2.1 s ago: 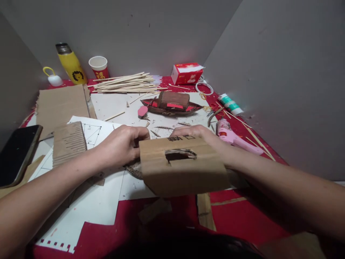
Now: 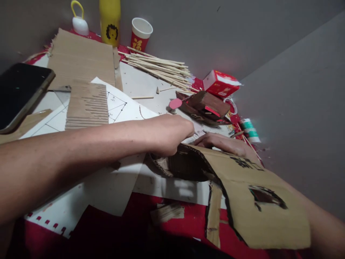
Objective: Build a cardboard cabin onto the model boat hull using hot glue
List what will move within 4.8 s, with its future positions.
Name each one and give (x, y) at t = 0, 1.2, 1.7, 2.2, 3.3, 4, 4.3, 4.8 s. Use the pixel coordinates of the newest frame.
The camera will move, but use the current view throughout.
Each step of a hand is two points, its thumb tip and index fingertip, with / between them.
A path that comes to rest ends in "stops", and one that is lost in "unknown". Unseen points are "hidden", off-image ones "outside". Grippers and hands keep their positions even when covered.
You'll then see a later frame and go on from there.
printed cardboard cabin piece: (248, 183) (243, 188) (236, 179) (215, 159) (203, 159) (200, 158) (201, 158) (193, 155)
plain cardboard boat hull: (178, 167) (178, 167) (177, 168) (184, 174) (184, 172) (186, 172) (187, 173) (183, 173)
left hand: (170, 146)/(178, 149) (171, 148)/(185, 143) (167, 143)/(177, 148) (169, 145)/(180, 148) (171, 144)/(179, 148) (175, 146)/(180, 148) (177, 145)/(182, 147) (186, 149)/(185, 149)

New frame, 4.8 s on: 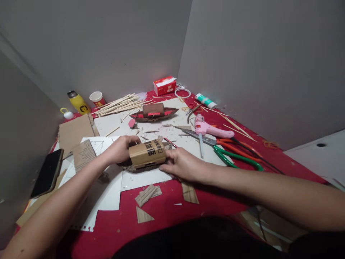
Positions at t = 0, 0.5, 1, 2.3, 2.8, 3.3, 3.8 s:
printed cardboard cabin piece: (147, 153) (148, 153) (149, 157) (150, 154) (155, 144) (160, 136) (171, 122)
plain cardboard boat hull: (146, 167) (143, 166) (147, 169) (149, 165) (147, 158) (150, 149) (158, 133)
left hand: (139, 153)/(142, 152) (123, 172)/(121, 163) (144, 176)/(142, 167) (145, 170)/(146, 165) (123, 170)/(117, 152) unknown
right hand: (162, 169)/(157, 168) (163, 165)/(157, 167) (164, 169)/(156, 170) (161, 169)/(156, 169) (161, 161)/(158, 159) (164, 155)/(162, 155) (169, 143)/(166, 143)

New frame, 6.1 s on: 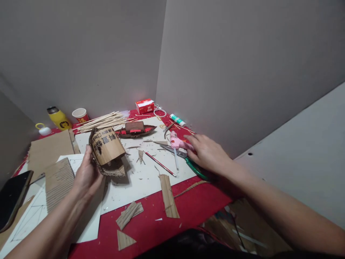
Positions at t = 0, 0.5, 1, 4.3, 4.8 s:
printed cardboard cabin piece: (108, 146) (106, 157) (113, 161) (122, 170) (118, 168)
plain cardboard boat hull: (109, 165) (111, 174) (116, 178) (125, 181) (121, 182)
pink hot glue gun: (179, 142) (191, 131) (192, 153) hidden (190, 158)
left hand: (92, 145)/(104, 140) (95, 160)/(100, 155) (90, 175)/(85, 149) (113, 194)/(105, 166) (109, 193)/(98, 165)
right hand: (188, 147)/(185, 141) (193, 138)/(191, 134) (174, 166)/(164, 148) unknown

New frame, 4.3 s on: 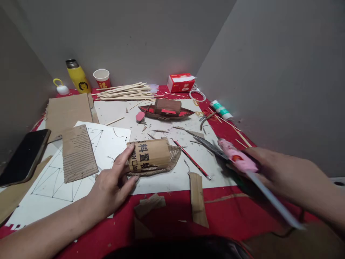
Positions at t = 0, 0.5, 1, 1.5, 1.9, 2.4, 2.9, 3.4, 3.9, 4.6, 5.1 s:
printed cardboard cabin piece: (149, 155) (147, 152) (157, 159) (179, 183) (200, 192) (185, 151) (185, 160) (206, 150) (182, 204) (193, 197) (180, 164)
plain cardboard boat hull: (154, 169) (151, 170) (163, 184) (183, 225) (200, 236) (182, 183) (185, 190) (184, 195) outside (201, 255) (177, 188)
left hand: (133, 177)/(131, 145) (131, 178)/(124, 143) (135, 192)/(133, 158) (160, 217)/(104, 137) unknown

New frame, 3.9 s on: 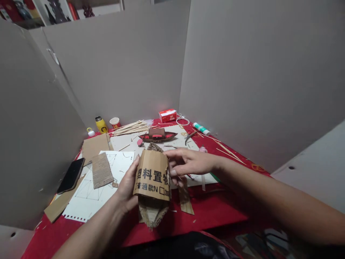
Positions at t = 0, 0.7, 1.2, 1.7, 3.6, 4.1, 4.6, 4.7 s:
printed cardboard cabin piece: (153, 175) (161, 174) (159, 163) (146, 160) stops
plain cardboard boat hull: (153, 205) (165, 199) (158, 175) (146, 169) stops
pink hot glue gun: (203, 151) (203, 151) (203, 151) (203, 151) hidden hidden hidden (167, 182)
left hand: (140, 158)/(158, 164) (139, 162)/(147, 157) (139, 175)/(133, 153) (140, 171)/(141, 165) (139, 171)/(138, 163) (139, 172)/(139, 164) stops
right hand: (169, 175)/(157, 168) (164, 190)/(154, 170) (166, 167)/(161, 163) (164, 152)/(164, 151) unknown

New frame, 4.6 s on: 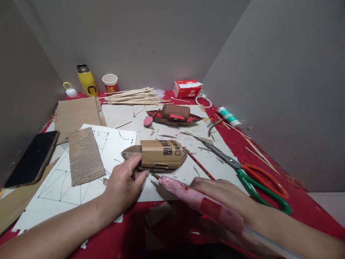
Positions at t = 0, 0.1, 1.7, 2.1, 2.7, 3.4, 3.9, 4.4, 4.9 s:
printed cardboard cabin piece: (161, 153) (161, 154) (161, 154) (161, 153) (160, 153) (162, 150) (160, 149) (155, 148) (152, 147)
pink hot glue gun: hidden (192, 195) hidden hidden hidden (272, 169) stops
left hand: (143, 170)/(148, 162) (142, 171)/(149, 160) (139, 173)/(149, 162) (140, 173)/(149, 163) (143, 169)/(144, 155) (154, 172)/(147, 153) (153, 171)/(144, 151) (152, 167)/(139, 143) (153, 166)/(143, 142)

